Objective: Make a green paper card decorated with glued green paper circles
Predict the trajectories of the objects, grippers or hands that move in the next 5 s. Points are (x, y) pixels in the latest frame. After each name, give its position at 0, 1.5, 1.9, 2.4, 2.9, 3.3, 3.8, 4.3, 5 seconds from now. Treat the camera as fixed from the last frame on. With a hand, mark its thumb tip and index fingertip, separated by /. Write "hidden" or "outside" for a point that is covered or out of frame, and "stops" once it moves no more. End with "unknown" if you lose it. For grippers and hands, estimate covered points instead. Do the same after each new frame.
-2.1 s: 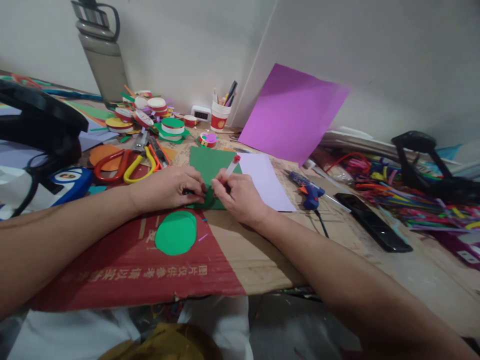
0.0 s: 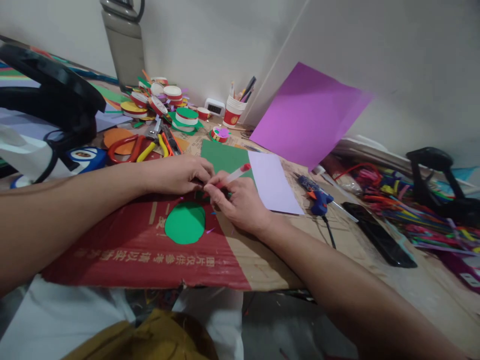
white pen with red ends: (229, 178) (232, 181) (225, 181) (227, 181) (264, 164) (246, 165) (246, 163) (235, 154) (228, 160)
left hand: (206, 186)/(208, 197) (198, 177)/(213, 187) (198, 172)/(223, 164) (196, 173)/(222, 168) (206, 188)/(218, 185) (218, 194)/(210, 196) (227, 218)/(211, 203) (229, 226)/(210, 205) (227, 230)/(212, 203)
right hand: (206, 187)/(208, 199) (209, 186)/(208, 194) (202, 186)/(201, 192) (204, 187)/(205, 195) (239, 161)/(230, 172) (229, 163)/(228, 173) (228, 163)/(226, 173) (216, 156)/(215, 167) (212, 161)/(213, 174)

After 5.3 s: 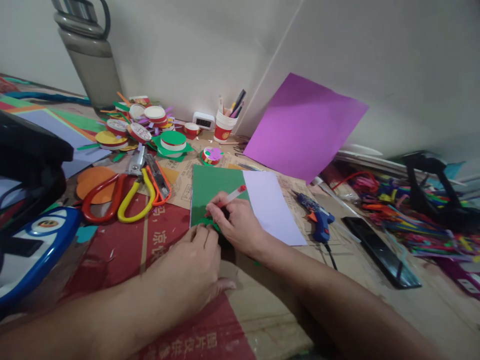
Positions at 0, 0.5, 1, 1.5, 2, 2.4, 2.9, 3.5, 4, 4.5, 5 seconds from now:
white pen with red ends: (227, 199) (233, 200) (234, 199) (226, 203) (221, 203) (219, 202) (218, 203) (209, 210) (208, 211) (214, 203) (222, 194)
left hand: (230, 282)/(210, 246) (228, 278)/(213, 243) (228, 278)/(214, 241) (230, 283)/(212, 243) (234, 291)/(214, 241) (243, 313)/(221, 244) (242, 335)/(225, 243) (243, 332)/(229, 250) (241, 330)/(227, 252) (243, 328)/(230, 246) (243, 328)/(226, 247)
right hand: (209, 205)/(210, 217) (216, 206)/(217, 218) (218, 204)/(220, 220) (207, 208)/(206, 217) (202, 210)/(201, 220) (200, 209)/(201, 221) (198, 209)/(199, 220) (189, 220)/(195, 232) (188, 220)/(193, 232) (195, 211)/(197, 223) (205, 196)/(204, 204)

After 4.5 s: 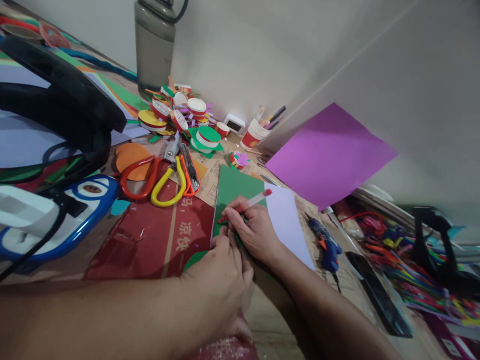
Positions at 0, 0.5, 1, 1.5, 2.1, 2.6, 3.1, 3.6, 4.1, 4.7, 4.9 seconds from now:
white pen with red ends: (247, 206) (257, 199) (281, 197) (299, 243) (254, 239) (270, 239) (289, 208) (286, 205) (290, 204) (298, 198) (296, 197)
left hand: (252, 335)/(246, 251) (251, 335)/(242, 250) (231, 225)/(231, 228) (238, 218)/(237, 222) (232, 215)/(231, 223) (231, 217)/(227, 224) (232, 252)/(235, 236) (232, 247)/(232, 231) (232, 249)/(239, 225) (239, 252)/(243, 225) (240, 249)/(245, 222)
right hand: (227, 208)/(224, 220) (240, 196)/(233, 204) (272, 186)/(261, 192) (274, 234)/(257, 235) (230, 239)/(221, 240) (245, 236)/(235, 240) (278, 198)/(265, 203) (275, 196)/(261, 202) (279, 194)/(267, 200) (297, 185)/(285, 190) (296, 185)/(286, 190)

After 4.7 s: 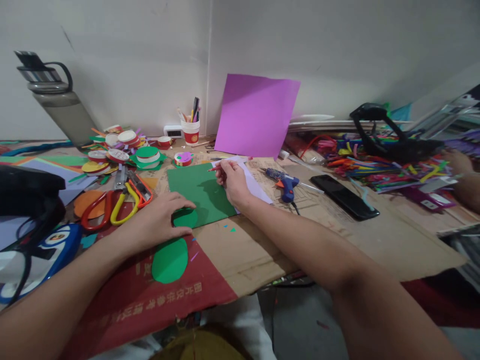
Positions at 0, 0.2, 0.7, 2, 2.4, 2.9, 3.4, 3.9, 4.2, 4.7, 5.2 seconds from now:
white pen with red ends: (229, 166) (227, 166) (227, 167) (223, 169) (224, 169) (223, 169) (221, 170) (215, 174) (215, 174) (207, 179) (202, 180)
small green paper circle: (185, 218) (186, 216) (175, 195) (181, 196) stops
left hand: (194, 229)/(196, 209) (194, 227)/(195, 206) (183, 200)/(179, 186) (174, 186)/(178, 187) (183, 200)/(185, 200) (184, 201)/(186, 202) (182, 202)/(188, 200) (184, 203)/(188, 200) (184, 202)/(189, 200) (184, 202)/(189, 204) (183, 203)/(191, 199)
right hand: (220, 158)/(218, 166) (221, 158)/(218, 165) (218, 160)/(216, 167) (215, 162)/(213, 170) (215, 162)/(214, 170) (214, 162)/(213, 171) (212, 163)/(210, 171) (202, 174)/(201, 182) (201, 175)/(200, 182) (194, 182)/(194, 187) (190, 183)/(191, 189)

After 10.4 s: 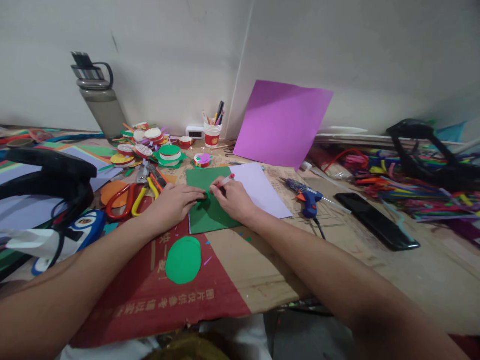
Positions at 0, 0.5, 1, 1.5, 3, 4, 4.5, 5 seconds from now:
white pen with red ends: (223, 183) (224, 183) (224, 182) (223, 183) (221, 186) (231, 178) (211, 192) (210, 193)
left hand: (198, 200)/(206, 200) (198, 201)/(206, 200) (198, 201)/(206, 200) (198, 202)/(205, 200) (198, 202)/(205, 200) (188, 199)/(206, 199) (188, 201)/(201, 205) (191, 200)/(202, 201)
right hand: (212, 186)/(210, 192) (213, 186)/(211, 195) (212, 188)/(213, 196) (211, 190)/(213, 199) (210, 193)/(210, 200) (214, 182)/(213, 188) (196, 200)/(198, 205) (196, 200)/(197, 205)

